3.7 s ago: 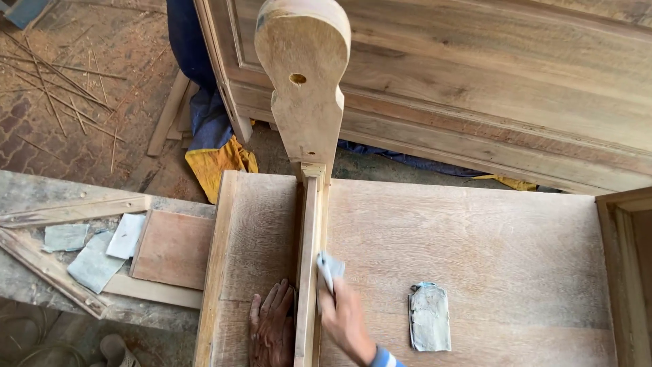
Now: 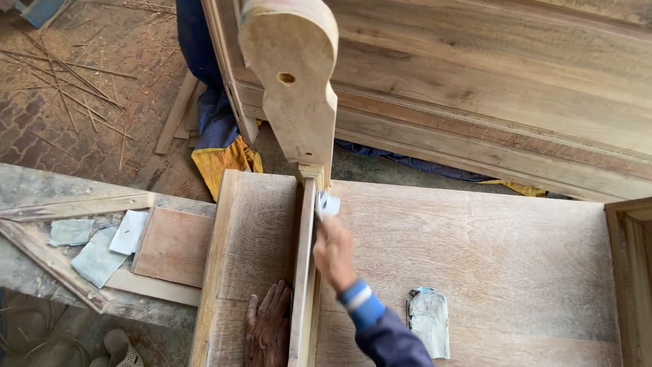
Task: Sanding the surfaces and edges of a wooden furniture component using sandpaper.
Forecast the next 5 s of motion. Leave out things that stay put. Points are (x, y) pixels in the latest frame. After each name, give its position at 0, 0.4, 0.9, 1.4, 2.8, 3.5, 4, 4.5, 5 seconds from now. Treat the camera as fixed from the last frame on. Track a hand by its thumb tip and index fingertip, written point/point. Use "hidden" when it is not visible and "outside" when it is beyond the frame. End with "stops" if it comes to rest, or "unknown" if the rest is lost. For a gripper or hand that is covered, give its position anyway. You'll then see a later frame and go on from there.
folded pale blue sandpaper: (326, 205) (358, 253) hidden hidden hidden hidden hidden hidden hidden
small grey sandpaper piece: hidden hidden hidden hidden hidden hidden (285, 254) (271, 267) (292, 224)
left hand: (292, 341)/(290, 312) (325, 230)/(325, 204) (310, 219)/(312, 193) (307, 218)/(308, 193) (287, 307)/(298, 281) (294, 313)/(303, 284) (293, 272)/(303, 248) (281, 287)/(293, 257) (294, 255)/(305, 225)
right hand: (322, 245)/(315, 235) (350, 277)/(345, 265) (350, 283)/(346, 269) (368, 281)/(363, 271) (342, 282)/(344, 266) (333, 280)/(335, 271) (333, 281)/(334, 273) (331, 282)/(334, 269) (336, 277)/(332, 270)

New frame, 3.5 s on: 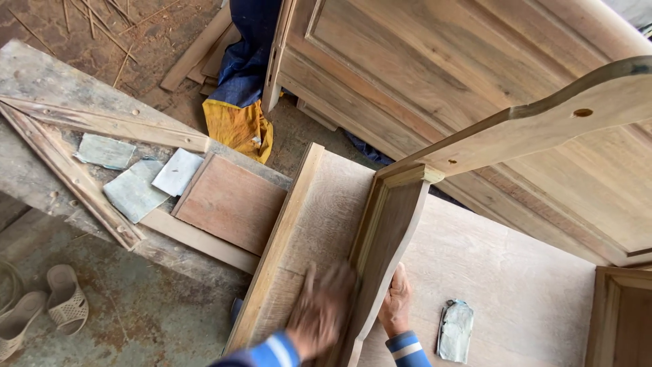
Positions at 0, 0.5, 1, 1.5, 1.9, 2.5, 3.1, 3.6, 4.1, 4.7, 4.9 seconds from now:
folded pale blue sandpaper: hidden hidden hidden hidden (393, 267) (403, 221) (385, 192) (389, 198) (402, 209) (383, 233) (385, 200)
small grey sandpaper piece: hidden (338, 237) (330, 246) (349, 209) (314, 289) (320, 265) (308, 251) (313, 256) (319, 261) (319, 258) (318, 254)
left hand: (339, 295)/(351, 269) (344, 256)/(358, 234) (340, 268)/(354, 242) (342, 239)/(362, 213) (322, 308)/(342, 280) (327, 292)/(337, 264) (313, 281)/(319, 254) (318, 285)/(327, 254) (324, 285)/(333, 256) stops
right hand: (380, 271)/(381, 262) (377, 272)/(378, 264) (374, 271)/(378, 260) (384, 269)/(381, 261) (382, 272)/(379, 263) (393, 234)/(389, 226) (376, 221)/(369, 213) (380, 234)/(372, 227) (403, 217)/(398, 202) (380, 236)/(374, 224) (378, 233)/(375, 214)

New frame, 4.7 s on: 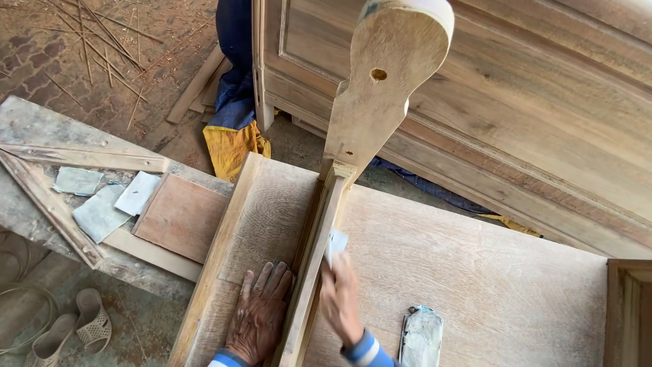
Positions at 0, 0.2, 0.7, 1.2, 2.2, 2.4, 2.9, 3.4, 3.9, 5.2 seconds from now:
folded pale blue sandpaper: (335, 245) (339, 210) (337, 227) (332, 254) (323, 292) (331, 262) (330, 251) (333, 227) (335, 222) (342, 198)
right hand: (331, 249)/(325, 237) (334, 246)/(329, 226) (333, 254)/(332, 226) (333, 285)/(324, 255) (331, 308)/(321, 275) (333, 296)/(324, 264) (330, 280)/(320, 254) (329, 251)/(324, 231) (330, 247)/(328, 221) (336, 221)/(337, 198)

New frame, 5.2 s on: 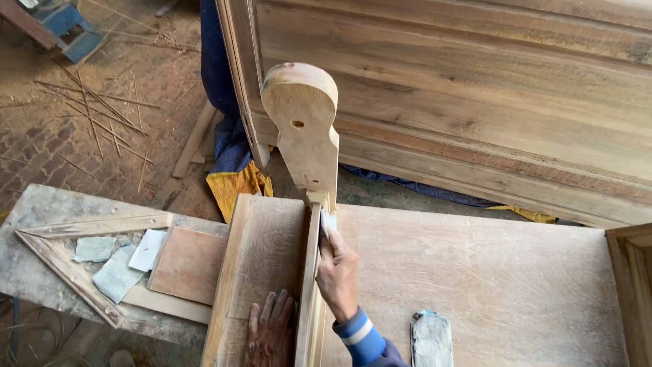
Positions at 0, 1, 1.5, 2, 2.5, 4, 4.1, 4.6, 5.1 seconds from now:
folded pale blue sandpaper: (328, 221) (329, 276) (330, 278) (333, 269) (332, 274) (346, 227) (339, 285) (347, 266) (341, 227)
left hand: (289, 328)/(287, 301) (292, 324)/(291, 294) (289, 323)/(290, 295) (291, 322)/(292, 291) (292, 327)/(293, 297) (301, 326)/(299, 295) stops
right hand: (326, 244)/(324, 222) (332, 300)/(323, 269) (333, 295)/(325, 267) (336, 306)/(325, 277) (334, 314)/(323, 284) (342, 269)/(335, 241) (342, 314)/(332, 284) (346, 291)/(336, 262) (343, 249)/(336, 228)

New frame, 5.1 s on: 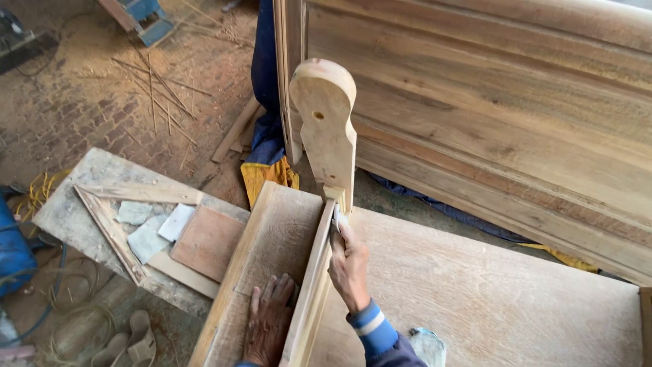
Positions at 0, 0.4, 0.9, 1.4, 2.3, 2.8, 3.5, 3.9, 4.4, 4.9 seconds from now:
folded pale blue sandpaper: (339, 219) (344, 217) (311, 323) (316, 300) (344, 217) (335, 254) (306, 348) (336, 260) (335, 249) (340, 238)
right hand: (338, 241)/(335, 220) (332, 234)/(332, 215) (309, 351)/(305, 320) (313, 328)/(307, 302) (337, 254)/(334, 228) (328, 286)/(325, 269) outside/(301, 342) (326, 296)/(322, 274) (329, 285)/(325, 259) (336, 272)/(331, 245)

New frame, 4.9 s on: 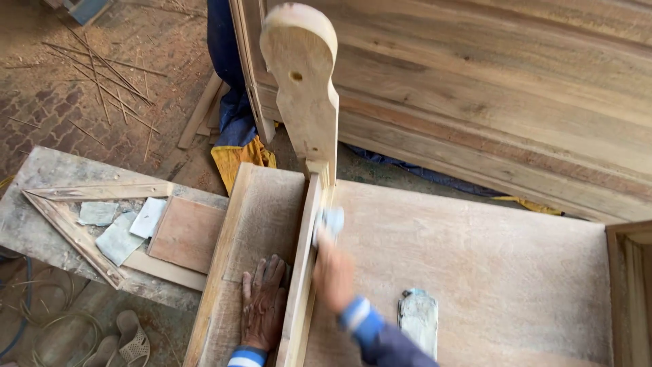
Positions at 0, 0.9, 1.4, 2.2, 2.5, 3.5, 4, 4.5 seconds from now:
folded pale blue sandpaper: (329, 223) (341, 243) (328, 271) (344, 194) (333, 262) (313, 339) (311, 353) (310, 345)
right hand: (328, 258)/(321, 231) (337, 276)/(333, 264) (335, 288)/(325, 258) (345, 230)/(336, 205) (333, 278)/(326, 258) (314, 366)/(306, 348) outside/(307, 361) (312, 355)/(305, 344)

